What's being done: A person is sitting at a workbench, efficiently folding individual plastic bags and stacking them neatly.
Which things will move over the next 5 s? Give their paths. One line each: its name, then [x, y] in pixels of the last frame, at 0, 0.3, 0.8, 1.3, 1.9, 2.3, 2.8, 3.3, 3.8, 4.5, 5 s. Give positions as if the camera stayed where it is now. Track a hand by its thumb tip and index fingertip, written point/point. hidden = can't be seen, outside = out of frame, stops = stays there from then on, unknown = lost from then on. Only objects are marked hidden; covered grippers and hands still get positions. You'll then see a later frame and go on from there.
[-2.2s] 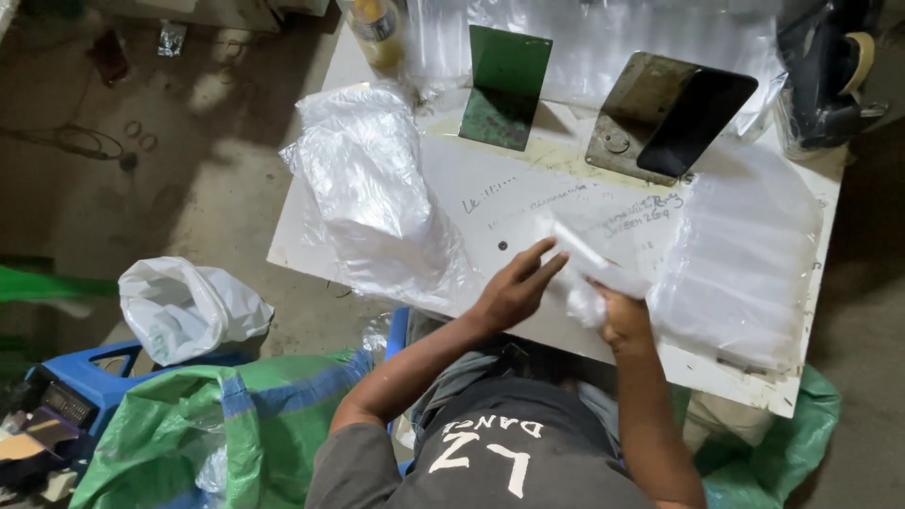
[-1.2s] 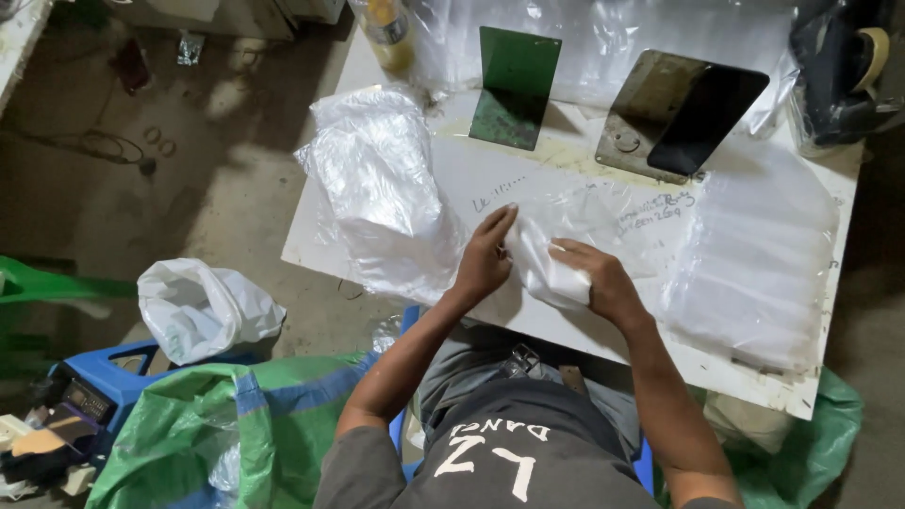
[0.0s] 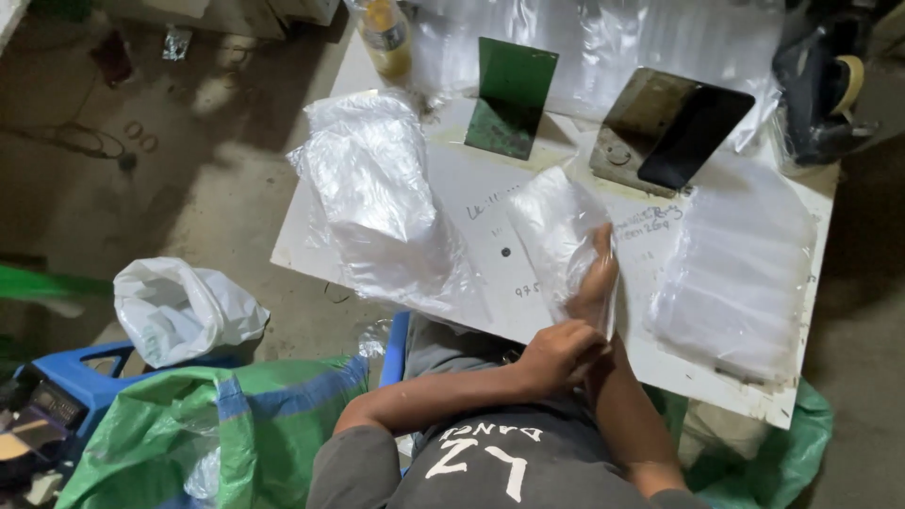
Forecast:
folded bundle of plastic bags: [554, 226] [518, 241] [554, 235] [562, 233] [550, 236] [550, 236] [550, 236] [550, 236] [550, 236] [553, 249] [554, 251]
stack of translucent plastic bags: [735, 269] [735, 269] [735, 269] [735, 269] [716, 274] [635, 366] [570, 420] [546, 386] [553, 276] [556, 243] hidden
single clear plastic bag: [566, 247] [553, 268] [595, 238] [589, 237] [577, 244] [577, 244] [577, 244] [577, 244] [577, 244] [583, 254] hidden
left hand: [601, 349]/[601, 346] [544, 257]/[556, 234] [541, 232]/[547, 208] [534, 235]/[538, 202] [532, 265]/[521, 229] [613, 329]/[627, 322] [536, 382]/[512, 383] [498, 320]/[548, 368] [516, 264]/[511, 247] [546, 240]/[534, 202] [547, 244]/[500, 188]
right hand: [604, 225]/[593, 219] [581, 223]/[540, 222] [602, 218]/[607, 190] [561, 241]/[592, 203] [735, 251]/[782, 236] [684, 403]/[667, 352] [575, 411]/[527, 398] [568, 402]/[559, 368] [579, 287]/[575, 259] [555, 245]/[594, 213] [552, 257]/[564, 254]

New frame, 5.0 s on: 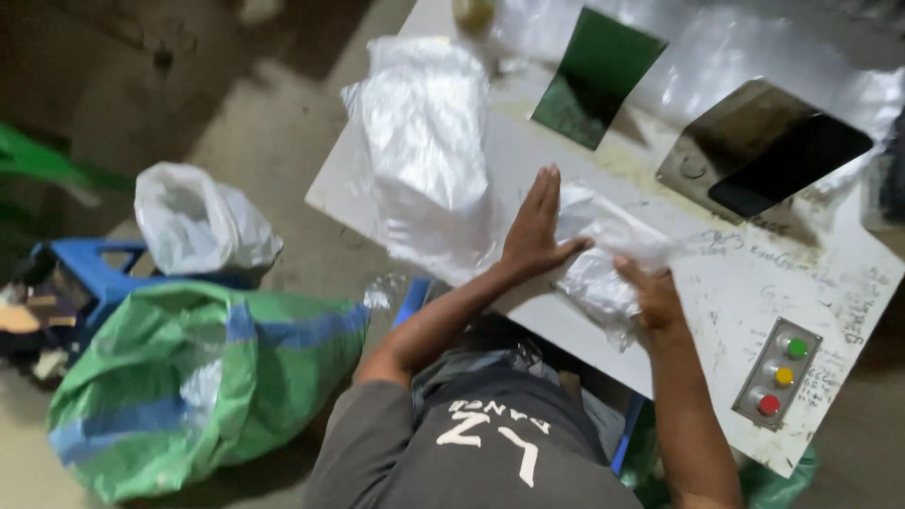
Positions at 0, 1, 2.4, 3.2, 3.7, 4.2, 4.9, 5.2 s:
folded bundle of plastic bags: [601, 254] [716, 332] [646, 303] [634, 263] [606, 274] [643, 276] [576, 336] [577, 344]
single clear plastic bag: hidden [617, 287] [609, 316] [628, 254] [626, 286] [661, 285] hidden hidden
left hand: [593, 245]/[558, 175] [614, 248]/[637, 255] [575, 269]/[572, 275] [660, 329]/[662, 322] [638, 361]/[651, 346] [597, 268]/[617, 236] [595, 285]/[597, 271] [593, 295]/[587, 272]
right hand: [595, 259]/[604, 258] [682, 386]/[695, 340] [603, 304]/[623, 263] [659, 289]/[662, 285] [689, 287]/[677, 274] [546, 252]/[581, 210] [610, 300]/[625, 277] [615, 307]/[623, 292]

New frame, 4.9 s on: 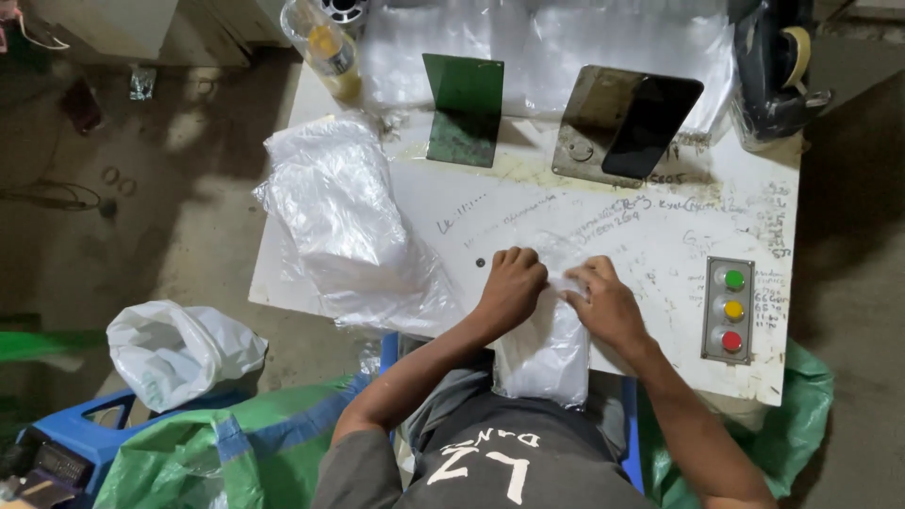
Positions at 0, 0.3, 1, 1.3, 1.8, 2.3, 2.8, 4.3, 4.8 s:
folded bundle of plastic bags: [544, 339] [545, 347] [522, 318] [501, 255] [528, 254] [575, 279] [508, 170] stops
stack of translucent plastic bags: [438, 45] [438, 45] [438, 45] [438, 45] [438, 45] [438, 45] [438, 45] [475, 173] [538, 296]
stack of translucent plastic bags: [629, 45] [629, 45] [629, 45] [629, 45] [629, 45] [629, 45] [629, 45] [720, 208] [705, 241]
left hand: [544, 286]/[541, 272] [542, 297]/[531, 277] [520, 297]/[512, 295] [518, 284]/[514, 273] [565, 287]/[564, 287] [567, 289]/[570, 284] [391, 107]/[398, 112] [473, 216]/[451, 191] [502, 279]/[503, 271]
right hand: [561, 295]/[566, 270] [562, 302]/[568, 285] [692, 227]/[684, 210] [831, 73]/[800, 99] [727, 194]/[718, 192] [577, 273]/[562, 276] [724, 131]/[735, 135] [643, 302]/[673, 228] [634, 287]/[593, 287]

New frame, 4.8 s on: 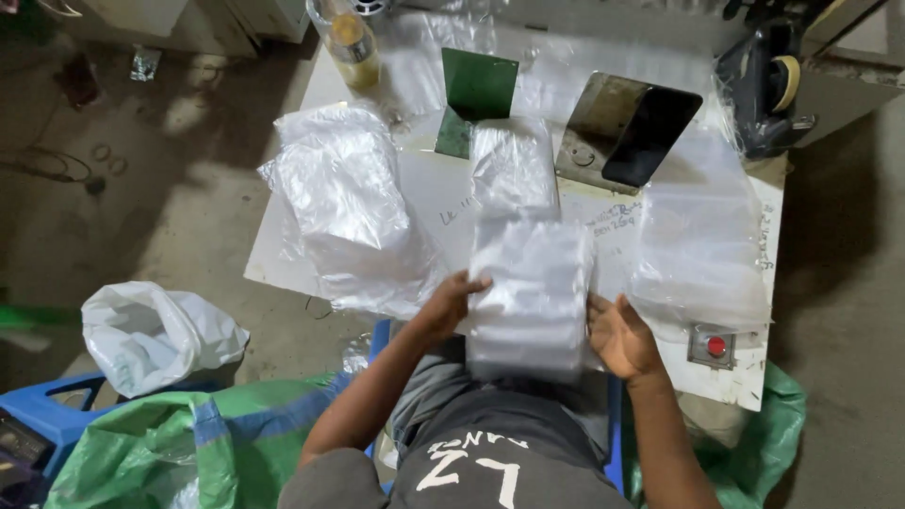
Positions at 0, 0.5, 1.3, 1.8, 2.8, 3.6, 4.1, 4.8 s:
stack of translucent plastic bags: [529, 297] [593, 236] [549, 289] [554, 310] [687, 305] [635, 310] [585, 307] [565, 281]
single clear plastic bag: hidden hidden hidden hidden [533, 281] [523, 289] [548, 303] [558, 267]
left hand: [495, 277]/[496, 272] [537, 278]/[539, 264] [526, 265]/[510, 237] [541, 287]/[533, 276] [506, 255]/[527, 261] [502, 267]/[501, 264] [514, 282]/[517, 288] [577, 328]/[578, 322]
right hand: [621, 293]/[582, 293] [596, 279]/[595, 262] [549, 341]/[549, 294] [562, 333]/[573, 312] [686, 325]/[708, 317] [636, 326]/[650, 296] [572, 316]/[578, 295] [571, 302]/[580, 289]

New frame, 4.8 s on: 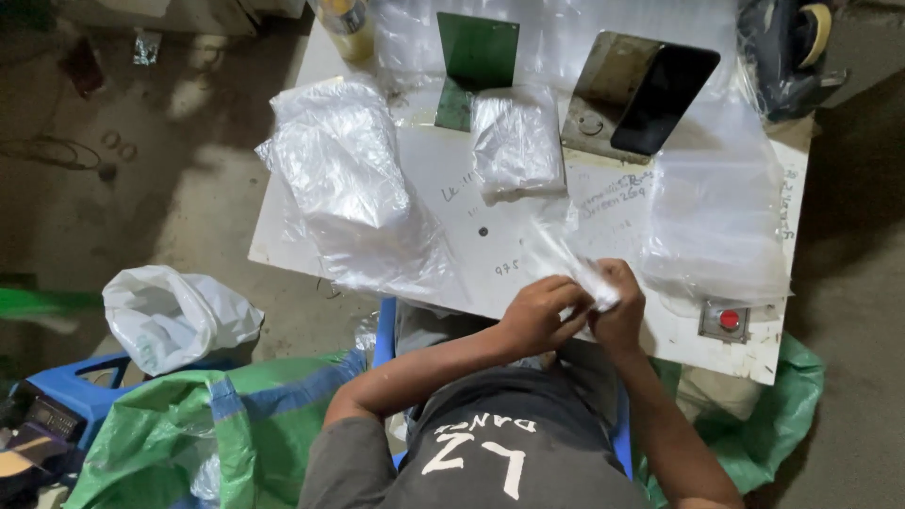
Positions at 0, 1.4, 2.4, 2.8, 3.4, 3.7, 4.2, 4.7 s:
stack of translucent plastic bags: [573, 262] [534, 264] [524, 262] [524, 262] [524, 262] [524, 262] [525, 276] [533, 267]
stack of translucent plastic bags: [714, 212] [714, 212] [706, 205] [566, 373] [524, 410] [525, 363] [520, 252] hidden
single clear plastic bag: [566, 247] [556, 265] [542, 266] [542, 266] [542, 266] [542, 266] [554, 265] [563, 270]
left hand: [586, 310]/[586, 303] [519, 263]/[520, 228] [587, 292]/[549, 208] [532, 388]/[540, 384] [538, 377]/[550, 365] [469, 299]/[531, 330] [491, 268]/[472, 238] [509, 268]/[508, 233]
right hand: [580, 282]/[590, 268] [518, 278]/[545, 229] [702, 254]/[721, 233] [660, 394]/[648, 340] [603, 432]/[508, 382] [568, 388]/[565, 356] [547, 284]/[573, 253] [468, 284]/[472, 239]

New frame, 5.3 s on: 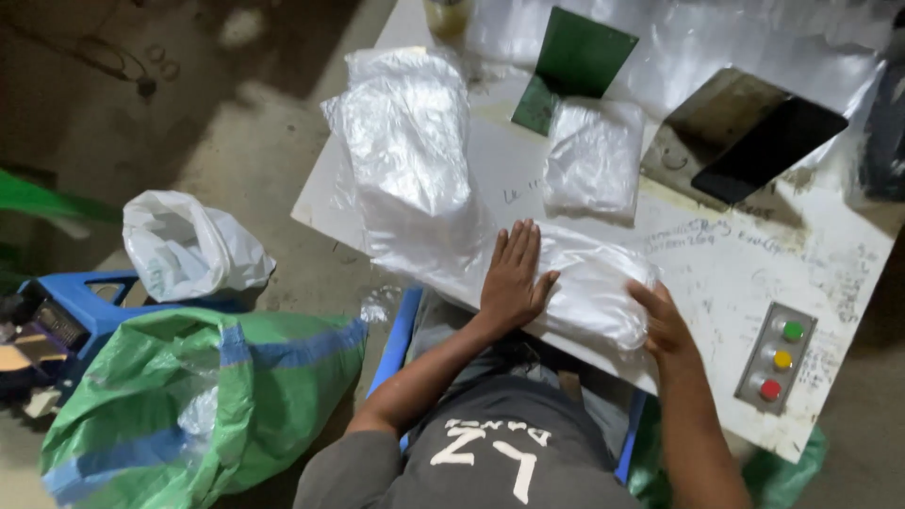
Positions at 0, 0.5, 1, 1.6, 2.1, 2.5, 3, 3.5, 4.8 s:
stack of translucent plastic bags: [587, 283] [567, 330] [597, 338] [771, 370] [656, 368] [580, 337] [604, 312] [639, 293] [623, 311]
single clear plastic bag: hidden [433, 248] [421, 226] [598, 302] [613, 293] [623, 313] [603, 292] [639, 281] [650, 320]
left hand: [562, 273]/[538, 228] [451, 248]/[442, 241] [428, 227]/[413, 222] [583, 270]/[609, 280] [575, 260]/[571, 271] [575, 295]/[568, 290] [567, 279]/[584, 261] [617, 329]/[619, 326] [582, 305]/[598, 270]
right hand: [623, 278]/[623, 261] [562, 360]/[560, 318] [597, 352]/[618, 322] [762, 395]/[800, 385] [675, 429]/[684, 358] [639, 361]/[618, 354] [606, 353]/[616, 322] [632, 343]/[644, 317] [537, 290]/[575, 247]

